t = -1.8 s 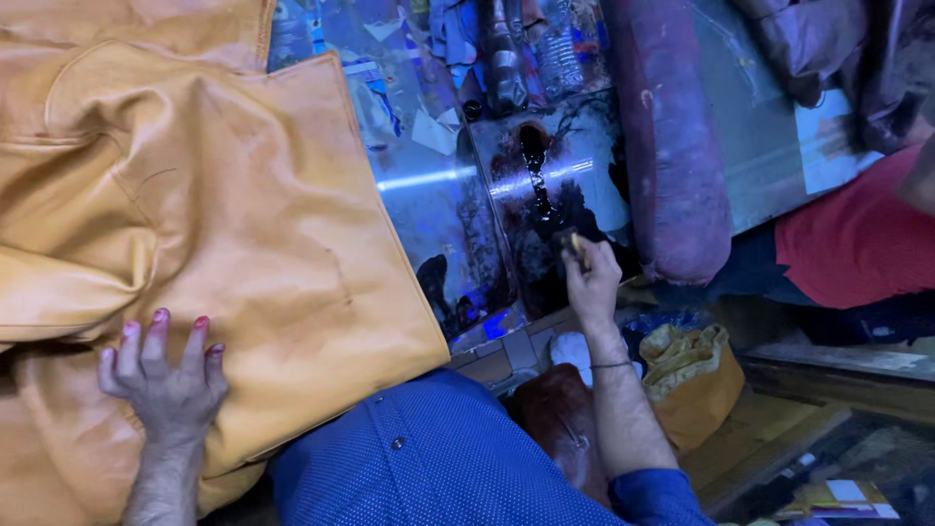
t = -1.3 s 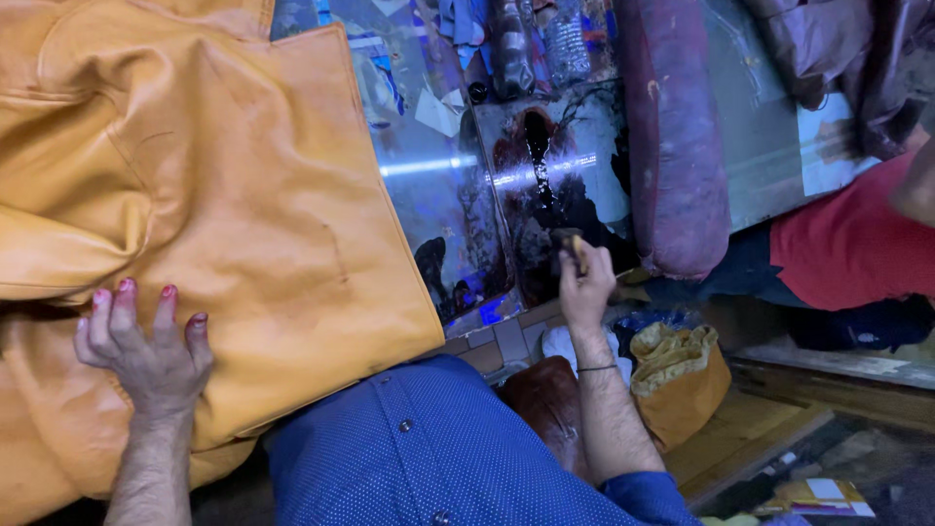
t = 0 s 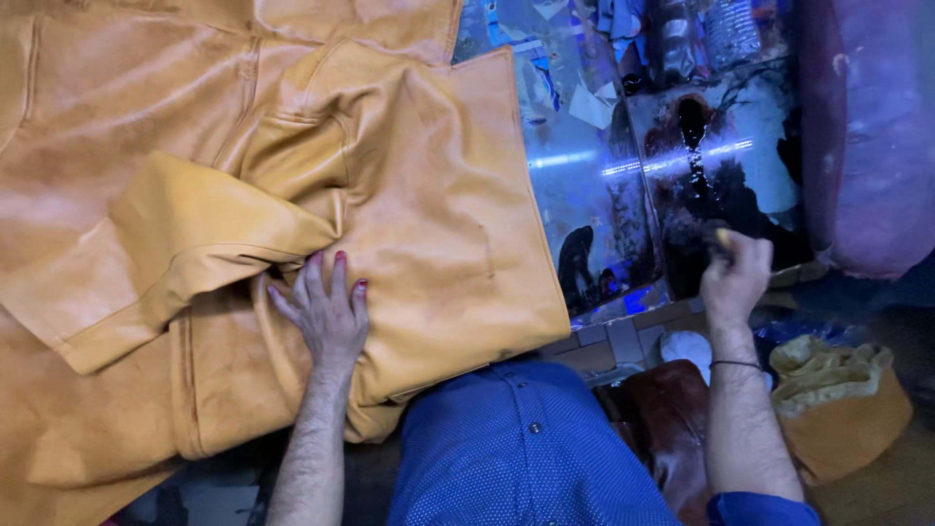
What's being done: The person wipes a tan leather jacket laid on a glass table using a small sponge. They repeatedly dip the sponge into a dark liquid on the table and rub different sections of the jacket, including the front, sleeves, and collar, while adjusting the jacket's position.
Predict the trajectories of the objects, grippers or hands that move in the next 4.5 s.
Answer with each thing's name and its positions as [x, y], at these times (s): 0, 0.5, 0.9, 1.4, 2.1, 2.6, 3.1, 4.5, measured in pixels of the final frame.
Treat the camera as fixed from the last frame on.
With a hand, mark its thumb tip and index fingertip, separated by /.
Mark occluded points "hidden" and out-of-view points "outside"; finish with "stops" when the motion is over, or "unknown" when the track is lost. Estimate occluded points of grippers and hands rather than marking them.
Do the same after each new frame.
tan leather jacket: [256, 234] [260, 217] [260, 222] [262, 226] [259, 225] [252, 219] [250, 219] [275, 223]
small dark-stained sponge: [719, 243] [636, 247] [560, 247] [561, 264] [549, 271] [546, 271] [541, 273] [630, 191]
left hand: [363, 282]/[339, 256] [517, 290]/[525, 250] [466, 226]/[457, 184] [495, 219]/[493, 199] [441, 151]/[430, 141] [420, 153]/[413, 131] [419, 157]/[410, 148] [433, 148]/[426, 142]
right hand: [724, 253]/[727, 239] [639, 244]/[650, 233] [566, 243]/[571, 230] [570, 263]/[570, 246] [549, 273]/[554, 256] [548, 273]/[552, 257] [542, 273]/[547, 256] [647, 188]/[621, 175]

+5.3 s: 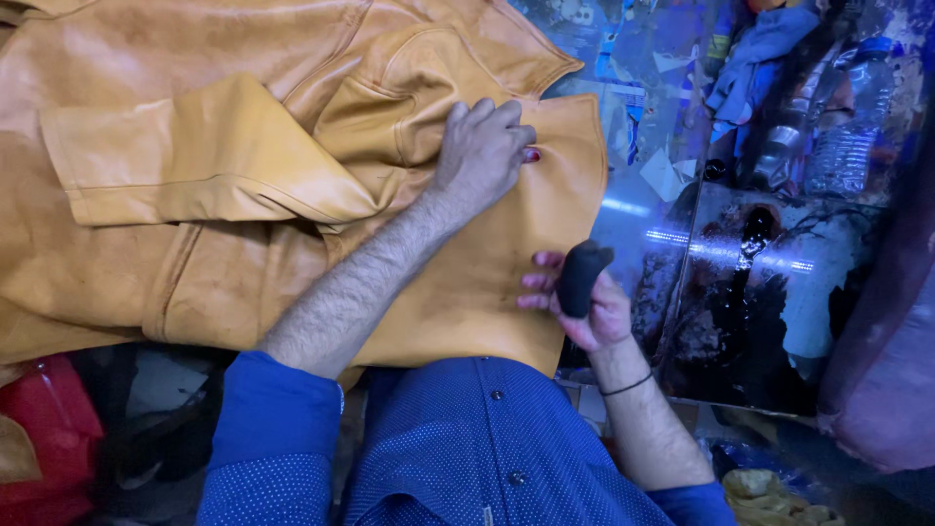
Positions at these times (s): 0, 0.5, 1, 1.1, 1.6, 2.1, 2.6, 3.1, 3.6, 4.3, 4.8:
tan leather jacket: [292, 175] [301, 178] [301, 180] [296, 182] [300, 180] [298, 180] [307, 176] [302, 171] [303, 170] [303, 185] [269, 180]
small dark-stained sponge: [581, 278] [612, 270] [554, 228] [525, 266] [511, 282] [517, 302] [556, 216] [529, 259] [529, 295] [523, 332] [496, 345]
left hand: [531, 159]/[525, 150] [542, 143]/[542, 138] [541, 149]/[541, 144] [541, 150]/[538, 145] [540, 156]/[532, 148] [529, 156]/[526, 148] [519, 160]/[513, 152] [511, 157]/[506, 149] [510, 155]/[505, 147] [517, 156]/[508, 147] [502, 112]/[501, 99]
right hand: [592, 269]/[557, 246] [611, 266]/[598, 242] [555, 278]/[542, 248] [543, 297]/[528, 271] [528, 286]/[515, 270] [542, 300]/[529, 281] [552, 274]/[543, 253] [547, 253]/[540, 232] [547, 292]/[536, 272] [531, 352]/[524, 327] [523, 341]/[509, 315]

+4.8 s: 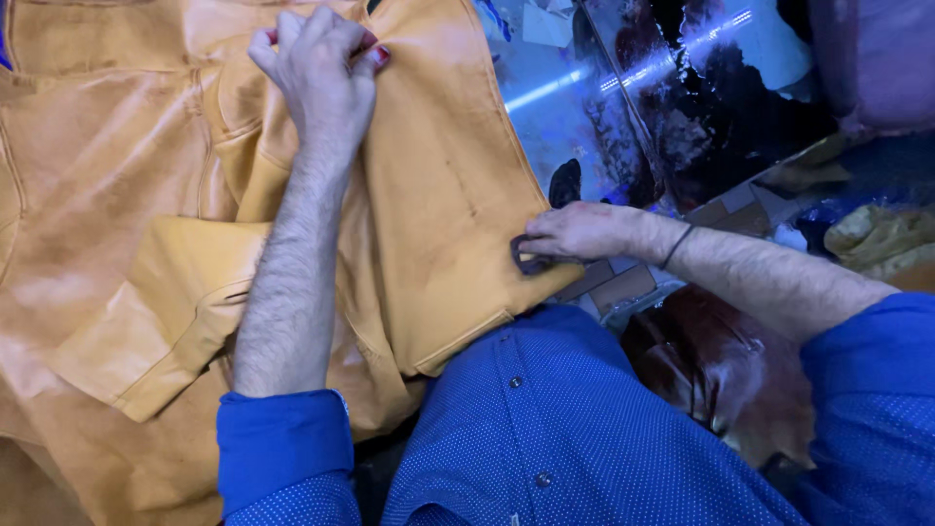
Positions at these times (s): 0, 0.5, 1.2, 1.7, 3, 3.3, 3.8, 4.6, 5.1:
tan leather jacket: [245, 256] [235, 255] [219, 252] [218, 252] [255, 227] [238, 232] [247, 230] [245, 228] [266, 223]
small dark-stained sponge: [529, 254] [536, 170] [489, 199] [529, 253] [483, 289] [460, 316] [476, 251] [510, 151] [499, 157]
left hand: [376, 54]/[365, 43] [349, 27]/[338, 17] [342, 19]/[328, 7] [339, 20]/[323, 7] [394, 183]/[385, 168] [375, 182]/[368, 175] [382, 176]/[375, 168] [378, 198]/[365, 183] [345, 243]/[312, 239]
right hand: [549, 234]/[521, 222] [563, 197]/[536, 187] [515, 227]/[488, 217] [554, 250]/[522, 240] [511, 282]/[489, 259] [486, 291]/[460, 275] [489, 244]/[487, 226] [513, 190]/[495, 168] [499, 154]/[497, 136]

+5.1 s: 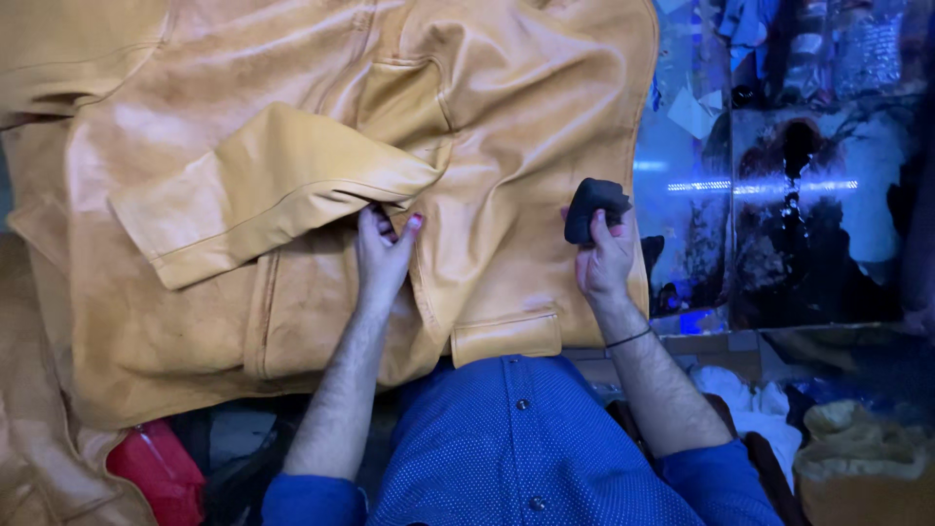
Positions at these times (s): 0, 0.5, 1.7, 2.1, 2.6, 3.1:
tan leather jacket: [358, 168] [350, 165] [342, 171] [337, 173] [348, 179] [337, 177]
small dark-stained sponge: [595, 210] [545, 177] [492, 254] [477, 212] [461, 295] [422, 240]
left hand: [418, 219]/[387, 201] [382, 160]/[357, 136] [388, 153]/[375, 132] [393, 149]/[374, 127] [388, 264]/[375, 264] [379, 242]/[369, 234]
right hand: [595, 208]/[602, 192] [541, 181]/[549, 161] [501, 253]/[485, 241] [485, 243]/[486, 234] [482, 273]/[461, 257] [438, 263]/[418, 255]

